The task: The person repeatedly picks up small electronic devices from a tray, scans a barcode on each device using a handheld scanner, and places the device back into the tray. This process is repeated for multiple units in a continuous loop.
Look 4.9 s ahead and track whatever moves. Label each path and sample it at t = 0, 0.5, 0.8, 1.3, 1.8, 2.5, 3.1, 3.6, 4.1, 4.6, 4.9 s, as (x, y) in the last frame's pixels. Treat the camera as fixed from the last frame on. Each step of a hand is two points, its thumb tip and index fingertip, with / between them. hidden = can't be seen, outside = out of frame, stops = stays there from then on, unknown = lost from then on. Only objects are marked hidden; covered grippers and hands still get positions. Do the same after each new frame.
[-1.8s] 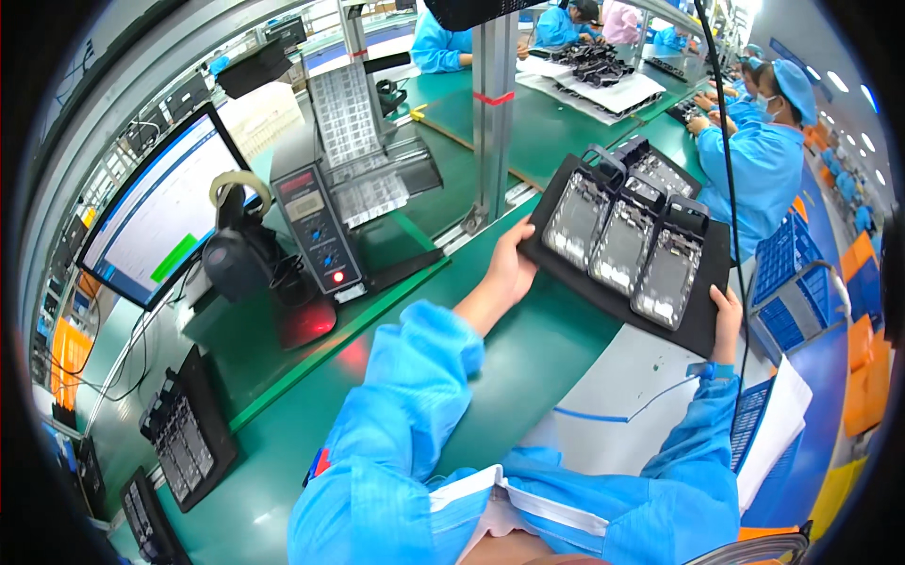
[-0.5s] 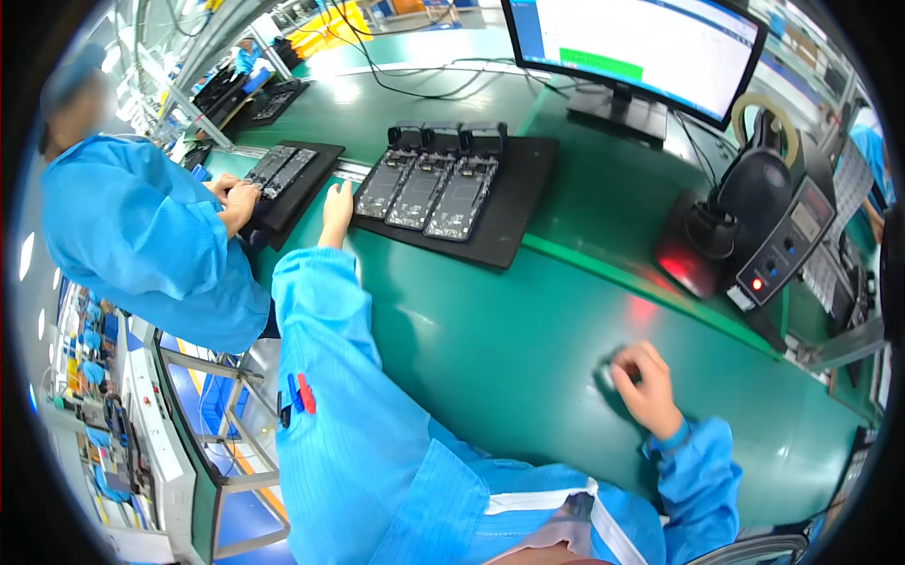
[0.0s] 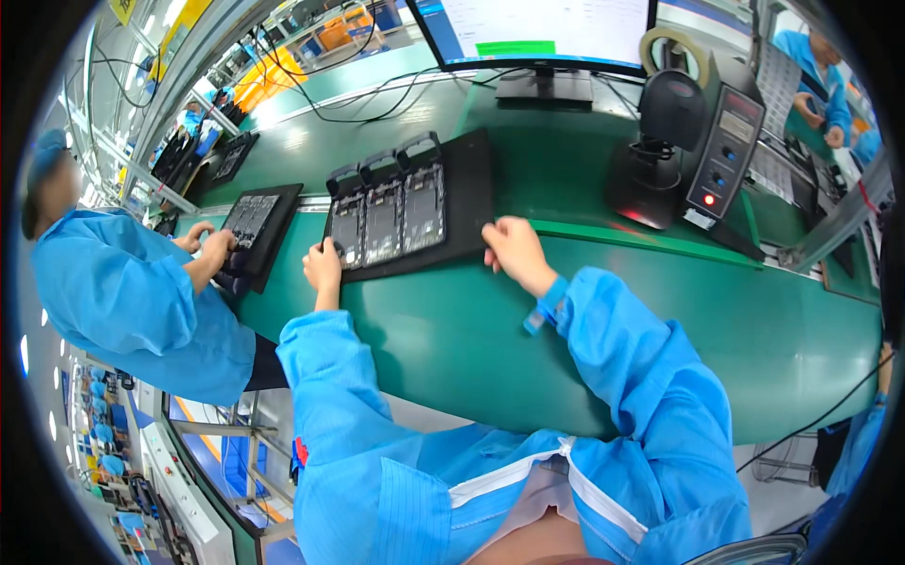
black foam tray: (413, 209) (598, 342) (649, 339) stops
open dark handheld device: (346, 222) (523, 328) (603, 323) (600, 325) (581, 271) (566, 171) (637, 281) (656, 283) (595, 321) (605, 320) (605, 320)
open dark handheld device: (382, 212) (595, 333) (678, 330) (698, 347) stops
open dark handheld device: (423, 196) (651, 335) (720, 337) (735, 346) stops
small white barcode label: hidden hidden hidden hidden (660, 172) (739, 221) (673, 285) (660, 285) (587, 230) stops
small white barcode label: hidden hidden hidden hidden hidden hidden hidden hidden hidden (755, 179) (657, 172)
left hand: (328, 238)/(319, 246) (497, 372)/(481, 336) (552, 371)/(557, 321) (583, 338)/(591, 317) (564, 280)/(589, 258) (575, 169)/(590, 164) (597, 308)/(602, 289) (606, 311)/(604, 276) (564, 331)/(542, 277) (638, 338)/(610, 287) (643, 360)/(652, 345)
right hand: (485, 228)/(489, 245) (701, 419)/(711, 421) (740, 412)/(748, 404) (790, 204)/(777, 210) (680, 183)/(670, 185) (768, 196)/(759, 218) (669, 305)/(677, 274) (667, 296)/(706, 261) (780, 197)/(769, 214) (776, 183)/(766, 191) (680, 184)/(665, 191)

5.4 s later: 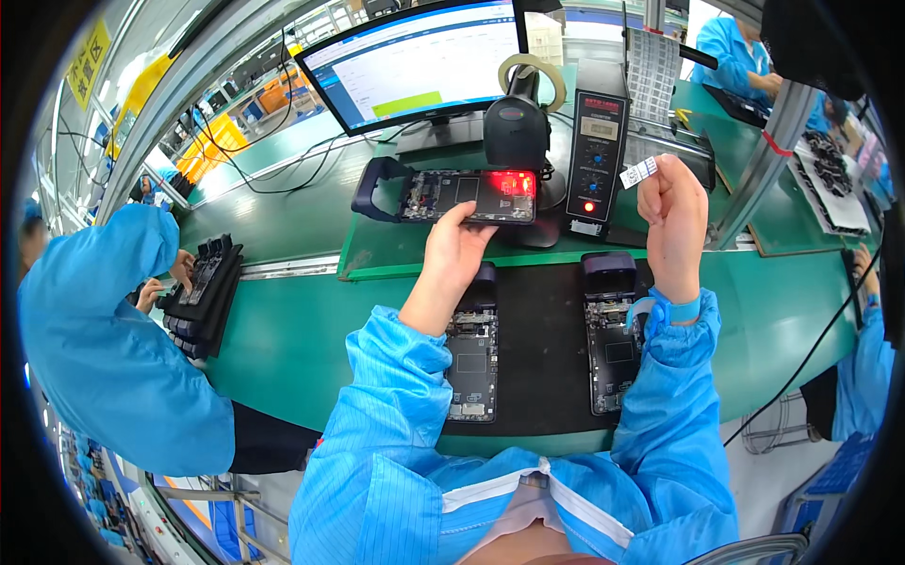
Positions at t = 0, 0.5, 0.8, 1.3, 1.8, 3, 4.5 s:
open dark handheld device: (450, 195) (506, 268) (503, 271) (523, 321) (533, 337) stops
open dark handheld device: (611, 336) (611, 336) (611, 336) (611, 336) (611, 336) (443, 232) (541, 304)
small white barcode label: (638, 172) (528, 251) (533, 262) (505, 227) (522, 253) stops
small white barcode label: hidden hidden hidden hidden hidden (554, 188) (567, 300)
left hand: (471, 203)/(475, 195) (524, 310)/(521, 298) (524, 315)/(522, 307) (529, 347)/(513, 295) (532, 350)/(506, 281) (450, 239)/(466, 224) (553, 326)/(546, 268)
right hand: (663, 158)/(656, 180) (519, 268)/(529, 234) (515, 271)/(531, 247) (585, 196)/(584, 192) (584, 255)/(586, 235) (569, 183)/(561, 188) (542, 335)/(588, 268)

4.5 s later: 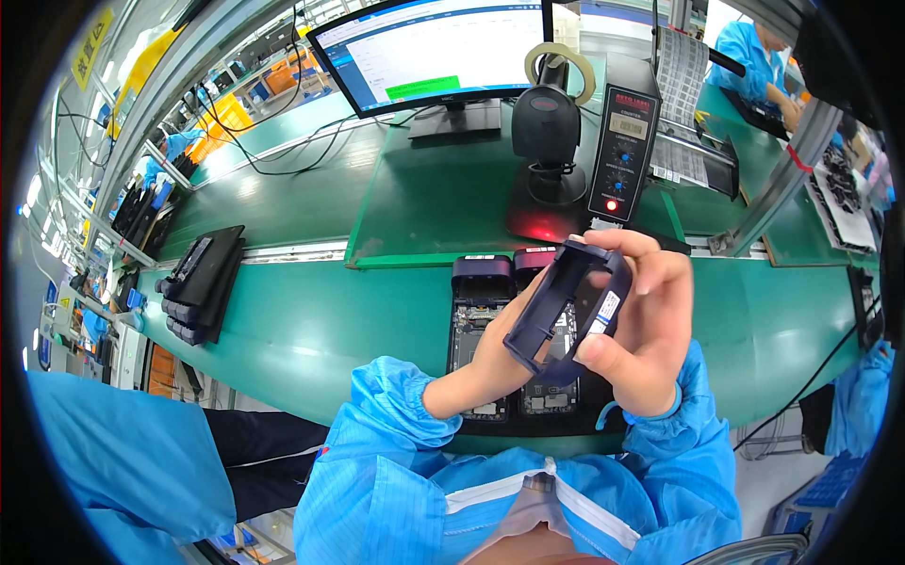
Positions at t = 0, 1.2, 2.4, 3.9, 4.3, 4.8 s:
black foam tray: (554, 359) (554, 359) (554, 359) (761, 347) (779, 335) (791, 330)
open dark handheld device: (478, 325) (478, 325) (478, 325) (741, 344) (761, 332) (774, 326)
open dark handheld device: (549, 393) (549, 393) (549, 393) (777, 342) (792, 330) (800, 324)
open dark handheld device: (568, 311) (613, 311) (609, 329) (796, 340) (810, 331) (818, 327)
small white barcode label: (479, 257) (479, 257) (479, 257) (731, 277) hidden hidden
small white barcode label: (539, 250) (539, 250) (539, 250) (765, 275) hidden hidden
small white barcode label: (604, 314) hidden (608, 252) (793, 282) hidden hidden
left hand: (572, 330)/(565, 269) (575, 428)/(589, 365) (556, 417)/(588, 387) (654, 380)/(673, 352) (658, 384)/(676, 363) (657, 382)/(675, 364)
right hand: (578, 350)/(627, 281) (630, 233)/(638, 231) (680, 226)/(667, 215) (707, 392)/(716, 366) (730, 378)/(740, 356) (746, 363)/(753, 350)

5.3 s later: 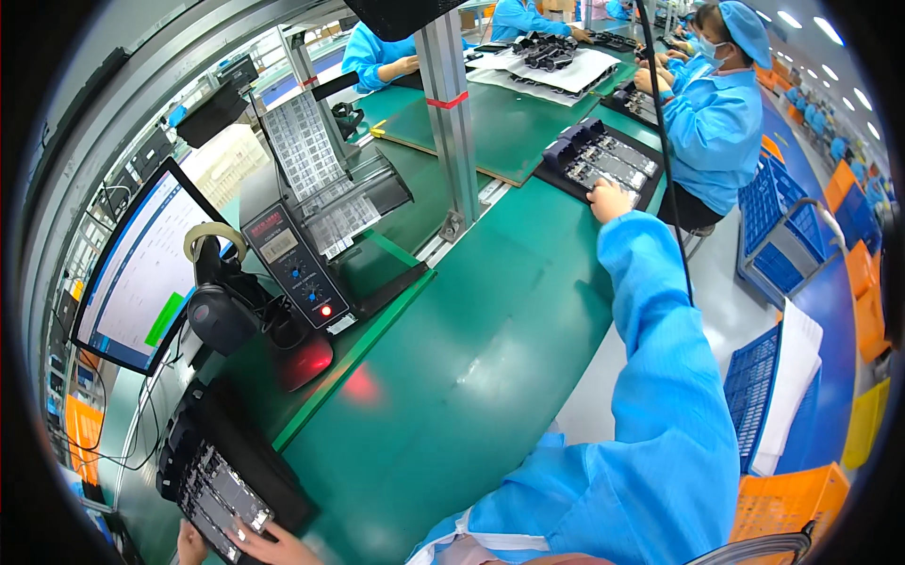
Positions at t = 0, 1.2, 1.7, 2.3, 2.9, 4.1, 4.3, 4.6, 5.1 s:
black foam tray: (600, 165) (597, 185) stops
black foam tray: (238, 483) (228, 517) (324, 514) (401, 447) stops
open dark handheld device: (198, 504) (210, 532) (292, 525) (367, 457) (368, 460) (282, 464) (286, 474) (296, 467) (347, 486)
open dark handheld device: (212, 490) (213, 512) (303, 513) (394, 442) stops
open dark handheld device: (229, 476) (223, 482) (336, 477) (421, 397) stops
small white barcode label: hidden hidden hidden hidden (341, 237) (301, 448) (302, 447) (288, 444) (294, 428)
left hand: (256, 515)/(236, 518) outside/(234, 562) outside (374, 517)/(325, 504) (379, 475)/(363, 448) (343, 452)/(334, 435) (345, 453)/(332, 435) (335, 462)/(306, 444) (354, 481)/(301, 467)
right hand: (590, 202)/(594, 196) (280, 478)/(281, 459) (476, 442)/(461, 406) (520, 339)/(515, 308) (343, 234)/(345, 246) (306, 470)/(296, 440) (307, 477)/(295, 438) (303, 311)/(298, 293) (384, 206)/(384, 225)

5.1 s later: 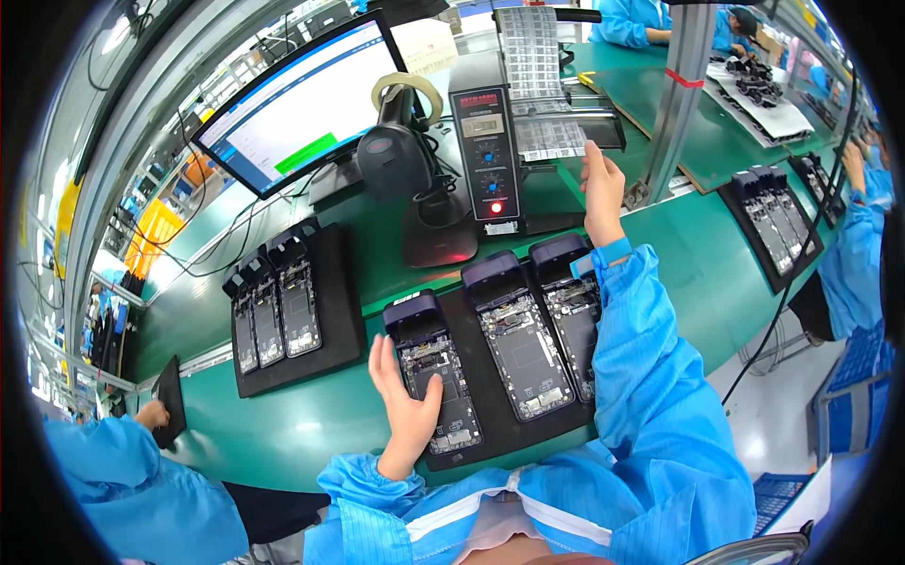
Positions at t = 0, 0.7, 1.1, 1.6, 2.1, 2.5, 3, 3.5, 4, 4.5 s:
open dark handheld device: (516, 339) (491, 355) (365, 290) (366, 270) (445, 297) (497, 354) stops
open dark handheld device: (570, 314) (570, 314) (570, 314) (570, 314) (570, 314) (570, 314) (525, 337) (469, 355) (366, 324) (345, 264)
small white barcode label: hidden (532, 201) (453, 203) (515, 200) (464, 282) (463, 280) stops
small white barcode label: hidden hidden hidden hidden hidden hidden hidden (540, 154) (437, 197) (534, 209)
left hand: (427, 376)/(387, 338) (507, 382)/(517, 346) (375, 289)/(389, 268) (389, 276)/(389, 255) (474, 320)/(465, 294) (494, 359)/(484, 327) (552, 376)/(546, 334) (466, 370)/(466, 333) (381, 335)/(392, 312) (363, 261)/(368, 249)
right hand: (593, 143)/(582, 161) (525, 161)/(522, 186) (475, 206)/(463, 209) (491, 222)/(499, 201) (433, 321)/(448, 261) (520, 237)/(529, 231) (475, 313)/(472, 288) (558, 148)/(555, 161) (449, 204)/(443, 204) (519, 166)/(526, 189)

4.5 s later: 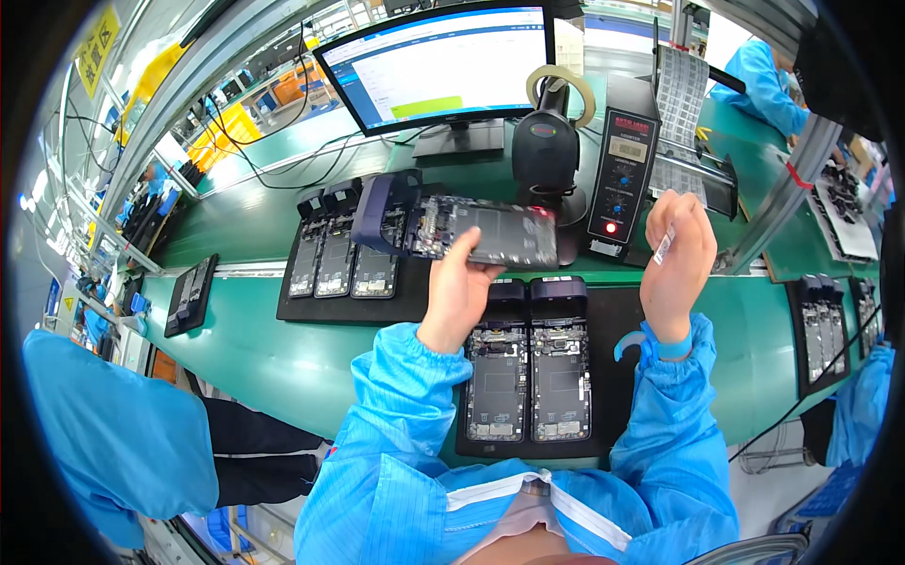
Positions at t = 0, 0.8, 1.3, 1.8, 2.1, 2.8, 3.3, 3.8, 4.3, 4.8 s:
open dark handheld device: (496, 364) (496, 364) (496, 364) (496, 364) (496, 364) (496, 364) (496, 364) (496, 364) (496, 364) (465, 374)
open dark handheld device: (560, 362) (560, 362) (560, 362) (560, 362) (560, 362) (560, 362) (560, 362) (560, 362) (560, 362) (538, 368)
open dark handheld device: (460, 229) (529, 319) (524, 327) (621, 352) stops
small white barcode label: (663, 246) (569, 345) (572, 334) (609, 265) (618, 280) stops
left hand: (476, 232)/(482, 223) (550, 346)/(551, 277) (546, 359)/(548, 296) (492, 382)/(465, 322) (488, 401)/(470, 355) (489, 407)/(475, 358) (488, 407)/(474, 357) (486, 407)/(473, 355) (486, 409)/(473, 352) (460, 373)/(461, 341)
right hand: (673, 206)/(669, 227) (545, 370)/(578, 324) (509, 422)/(508, 352) (653, 371)/(666, 339) (653, 364)/(658, 346) (662, 356)/(663, 345) (657, 359)/(659, 346) (652, 362)/(655, 349) (654, 367)/(666, 345) (691, 353)/(702, 325)

